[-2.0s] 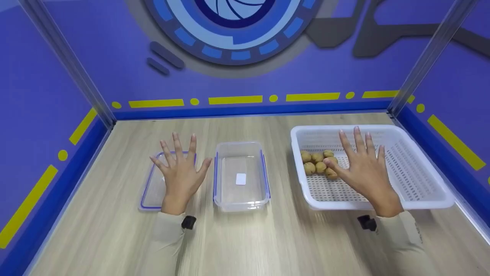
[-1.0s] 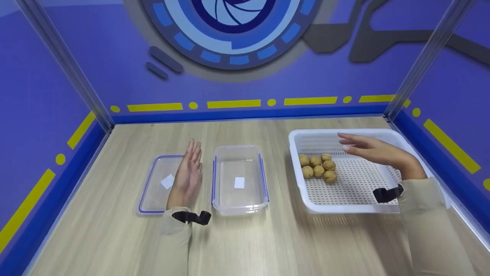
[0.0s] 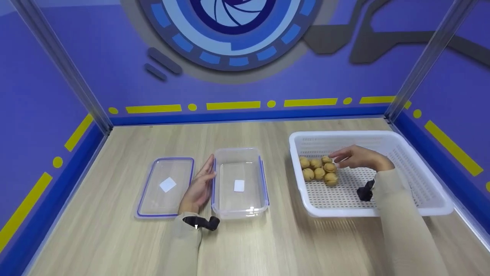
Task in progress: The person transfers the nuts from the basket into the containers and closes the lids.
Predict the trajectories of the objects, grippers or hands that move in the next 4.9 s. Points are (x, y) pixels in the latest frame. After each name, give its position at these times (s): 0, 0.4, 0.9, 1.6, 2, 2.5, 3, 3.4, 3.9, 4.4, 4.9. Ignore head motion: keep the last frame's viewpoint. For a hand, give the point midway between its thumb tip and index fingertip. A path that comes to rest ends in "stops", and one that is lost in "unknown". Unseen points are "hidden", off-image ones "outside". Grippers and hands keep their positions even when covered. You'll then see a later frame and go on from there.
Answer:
walnut: (329, 168) (329, 168) (329, 168) (331, 168) (331, 166) (329, 160) (324, 151) (314, 146) (293, 141) (272, 142) (252, 147)
right hand: (334, 164) (332, 169) (332, 170) (333, 171) (332, 169) (330, 164) (325, 156) (315, 151) (296, 146) (276, 147) (256, 151)

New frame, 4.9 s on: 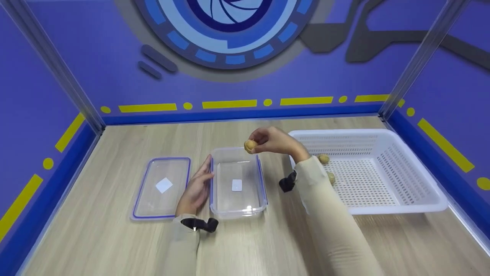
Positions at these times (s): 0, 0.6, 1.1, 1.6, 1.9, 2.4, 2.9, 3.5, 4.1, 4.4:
walnut: (250, 146) (232, 151) (222, 158) (222, 165) (223, 169) stops
right hand: (254, 150) (235, 155) (227, 162) (227, 169) (227, 172) (226, 172) (228, 168) (231, 162) (239, 156) (247, 151)

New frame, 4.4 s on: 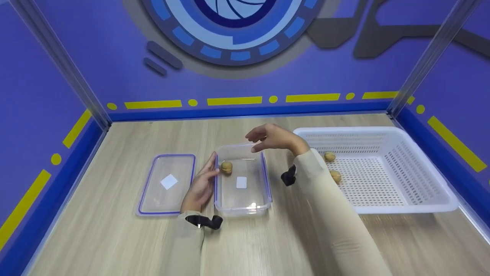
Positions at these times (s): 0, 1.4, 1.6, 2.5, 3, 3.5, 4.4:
right hand: (252, 148) (311, 148) (317, 152) (334, 170) (337, 178) (336, 181) (337, 182)

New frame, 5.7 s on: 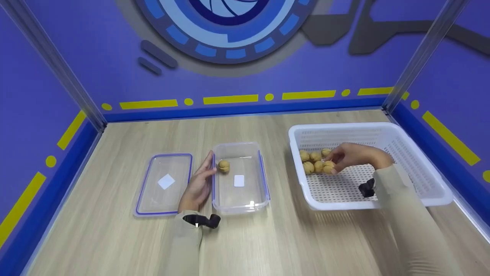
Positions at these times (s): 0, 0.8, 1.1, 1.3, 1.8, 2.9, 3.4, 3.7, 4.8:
walnut: (328, 166) (324, 161) (320, 158) (317, 156) (307, 151) (274, 141) (258, 141) (249, 145) (232, 154)
right hand: (332, 171) (326, 165) (323, 162) (319, 160) (309, 155) (276, 146) (261, 146) (252, 150) (236, 158)

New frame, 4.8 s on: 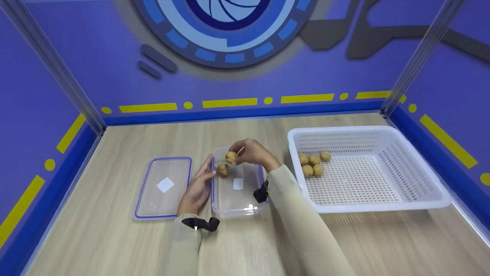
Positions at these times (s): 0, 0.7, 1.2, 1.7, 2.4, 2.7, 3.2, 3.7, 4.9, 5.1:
walnut: (231, 157) (233, 164) (234, 169) stops
right hand: (235, 161) (237, 169) (240, 172) (239, 172) (239, 167) (239, 164) (249, 154) (260, 149) (296, 145) (301, 147)

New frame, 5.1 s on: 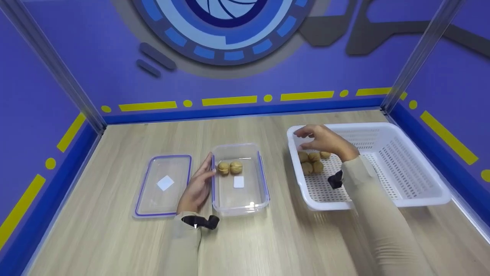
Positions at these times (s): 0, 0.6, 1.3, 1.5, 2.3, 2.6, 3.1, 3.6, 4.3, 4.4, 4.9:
walnut: (302, 156) (302, 156) (302, 156) (302, 156) (302, 156) (302, 156) (303, 155) (306, 152) (312, 146) (312, 145) (310, 141)
right hand: (300, 144) (307, 149) (306, 156) (306, 158) (304, 160) (304, 161) (306, 159) (309, 157) (314, 151) (315, 149) (313, 145)

